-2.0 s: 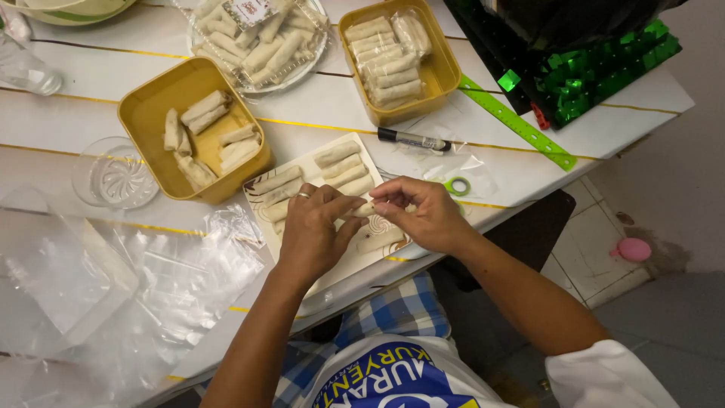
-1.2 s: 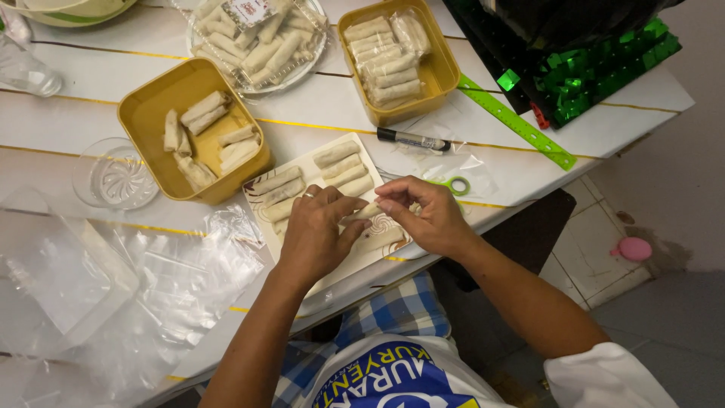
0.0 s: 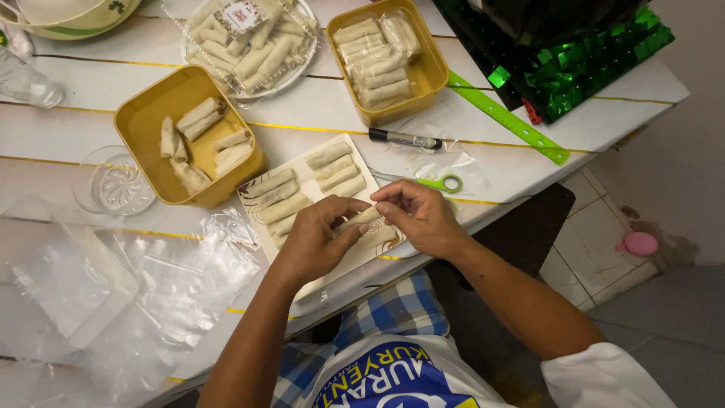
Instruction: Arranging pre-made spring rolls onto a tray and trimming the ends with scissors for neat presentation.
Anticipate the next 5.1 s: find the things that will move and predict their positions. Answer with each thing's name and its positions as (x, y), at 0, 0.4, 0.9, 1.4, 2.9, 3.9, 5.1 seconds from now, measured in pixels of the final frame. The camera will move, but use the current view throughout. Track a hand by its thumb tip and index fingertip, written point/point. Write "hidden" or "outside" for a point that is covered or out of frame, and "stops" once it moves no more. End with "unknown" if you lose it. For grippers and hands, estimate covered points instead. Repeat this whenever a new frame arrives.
pale spring roll: (362, 216) (363, 216) (367, 216) (366, 205) (358, 219) (352, 190) (356, 189)
left hand: (364, 227)/(370, 207) (362, 229)/(367, 213) (369, 211)/(372, 206) (373, 200)/(367, 183) (373, 226)/(361, 207) (353, 196)/(352, 183) (357, 195)/(352, 188)
right hand: (379, 206)/(374, 195) (381, 206)/(373, 198) (383, 202)/(378, 191) (389, 189)/(383, 173) (384, 221)/(384, 191) (441, 202)/(443, 185) (449, 200)/(444, 188)

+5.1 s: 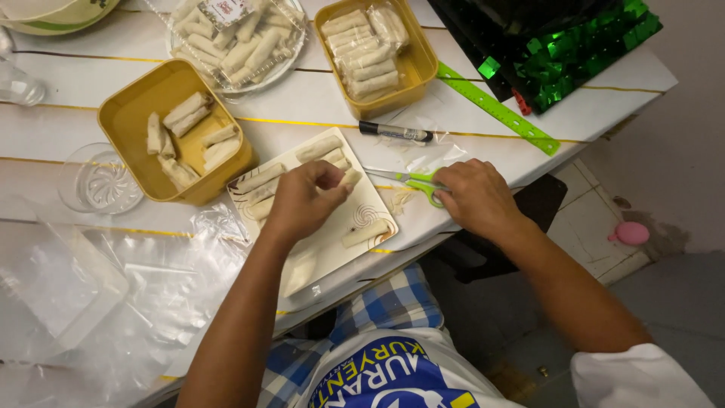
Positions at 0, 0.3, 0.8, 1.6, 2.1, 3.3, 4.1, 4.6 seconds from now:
green-handled scissors: (415, 180) (417, 182) (422, 179) (420, 193) (409, 194) (411, 194) (412, 194) (428, 185)
pale spring roll: (346, 182) (339, 180) (338, 186) (355, 177) (363, 177) stops
left hand: (347, 189)/(342, 181) (347, 190)/(343, 176) (340, 190)/(341, 177) (361, 179)/(362, 168) (375, 176)/(375, 165) (382, 176)/(382, 166) (381, 177)/(381, 169) (369, 174)/(374, 165)
right hand: (440, 193)/(435, 180) (445, 195)/(439, 179) (449, 196)/(445, 174) (439, 234)/(432, 190) (429, 236)/(420, 193) (431, 232)/(421, 195) (430, 228)/(420, 195) (445, 219)/(441, 188)

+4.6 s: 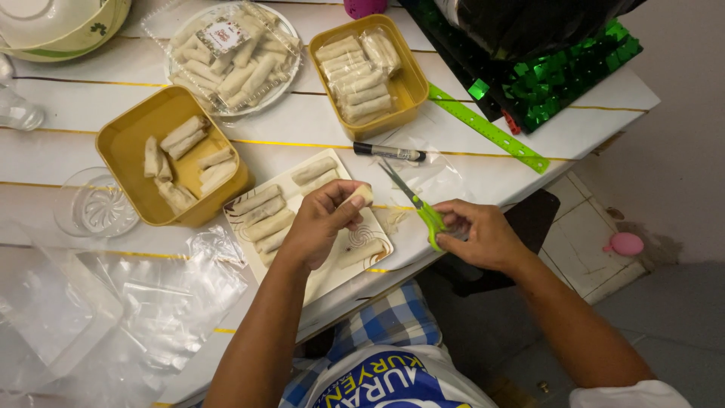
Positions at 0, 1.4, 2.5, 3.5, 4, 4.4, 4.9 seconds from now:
pale spring roll: (357, 198) (341, 194) (357, 212) (365, 221) stops
left hand: (362, 197)/(366, 187) (344, 189)/(333, 184) (373, 220)/(366, 200) (384, 232)/(379, 211) (385, 235)/(379, 215) (387, 235)/(381, 215) (388, 226)/(383, 208)
right hand: (438, 239)/(433, 208) (422, 255)/(417, 219) (439, 218)/(432, 195) (392, 212)/(385, 204) (392, 211)/(384, 201) (390, 213)/(385, 202) (396, 210)/(388, 200)

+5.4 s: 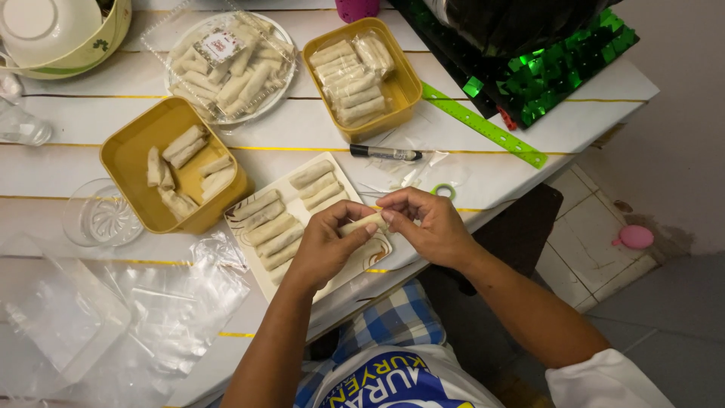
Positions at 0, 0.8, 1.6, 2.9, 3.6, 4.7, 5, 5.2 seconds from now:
green-handled scissors: (415, 194) (415, 194) (415, 201) (411, 196) (412, 199) (410, 202) (405, 222) (400, 231)
pale spring roll: (362, 224) (357, 222) (354, 216) (343, 216) (332, 209) (324, 199) (334, 193) (343, 190)
left hand: (380, 227)/(377, 213) (378, 223)/(375, 212) (361, 219)/(357, 204) (343, 205)/(338, 203) (327, 201)/(319, 202) (322, 198)/(311, 195) (335, 189)/(322, 186) (342, 187)/(330, 184)
right hand: (385, 217)/(379, 204) (408, 212)/(401, 202) (436, 215)/(434, 197) (436, 214)/(437, 195) (440, 217)/(439, 198) (423, 238)/(418, 201) (410, 259)/(403, 227) (408, 265)/(394, 236)

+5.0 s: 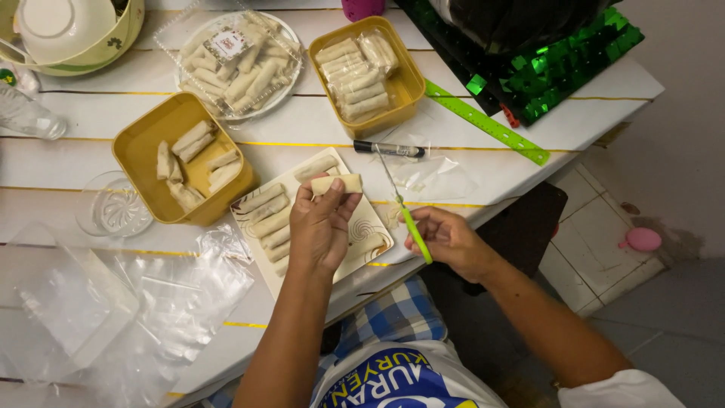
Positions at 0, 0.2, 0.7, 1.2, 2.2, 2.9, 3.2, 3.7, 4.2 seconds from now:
pale spring roll: (336, 185) (345, 182) (355, 181) (359, 180) (366, 182) (357, 185) (356, 191) (346, 190) (351, 200)
left hand: (337, 180)/(325, 178) (344, 179)/(333, 176) (357, 175)/(345, 177) (361, 176)/(349, 178) (368, 175)/(352, 181) (362, 179)/(347, 184) (364, 184)/(347, 183) (361, 199)/(340, 180) (357, 205)/(352, 188)
right hand: (410, 251)/(404, 219) (408, 256)/(395, 228) (406, 256)/(392, 231) (407, 256)/(393, 231) (404, 254)/(393, 232) (399, 255)/(393, 232) (400, 256)/(394, 232) (410, 257)/(405, 224) (414, 265)/(406, 230)

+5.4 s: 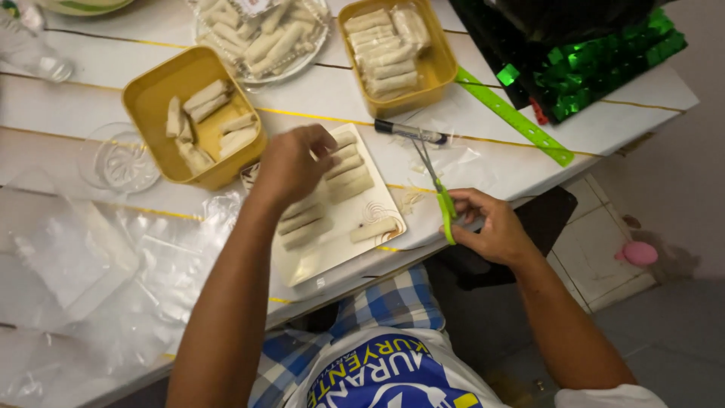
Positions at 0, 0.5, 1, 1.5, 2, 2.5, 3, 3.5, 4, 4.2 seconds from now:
green-handled scissors: (439, 190) (440, 192) (441, 192) (441, 192) (441, 194) (439, 200) (430, 203) (429, 195) (424, 172) (417, 173)
pale spring roll: (352, 188) (352, 188) (357, 187) (360, 188) (360, 197) (363, 200) (369, 196) (363, 200) (379, 217) (380, 222)
left hand: (328, 163)/(333, 147) (306, 168)/(311, 156) (345, 199)/(347, 183) (347, 199)/(351, 189) (364, 206)/(359, 189) (370, 208)/(363, 194) (380, 208)/(376, 188) (368, 206)/(371, 189) (388, 225)/(394, 211) (388, 236)/(390, 218)
right hand: (447, 231)/(446, 194) (443, 230)/(444, 194) (444, 229)/(444, 195) (442, 231)/(444, 196) (443, 233)/(445, 196) (444, 239)/(445, 198) (441, 244)/(437, 203) (446, 232)/(445, 195) (412, 207)/(424, 163) (401, 210)/(415, 167)

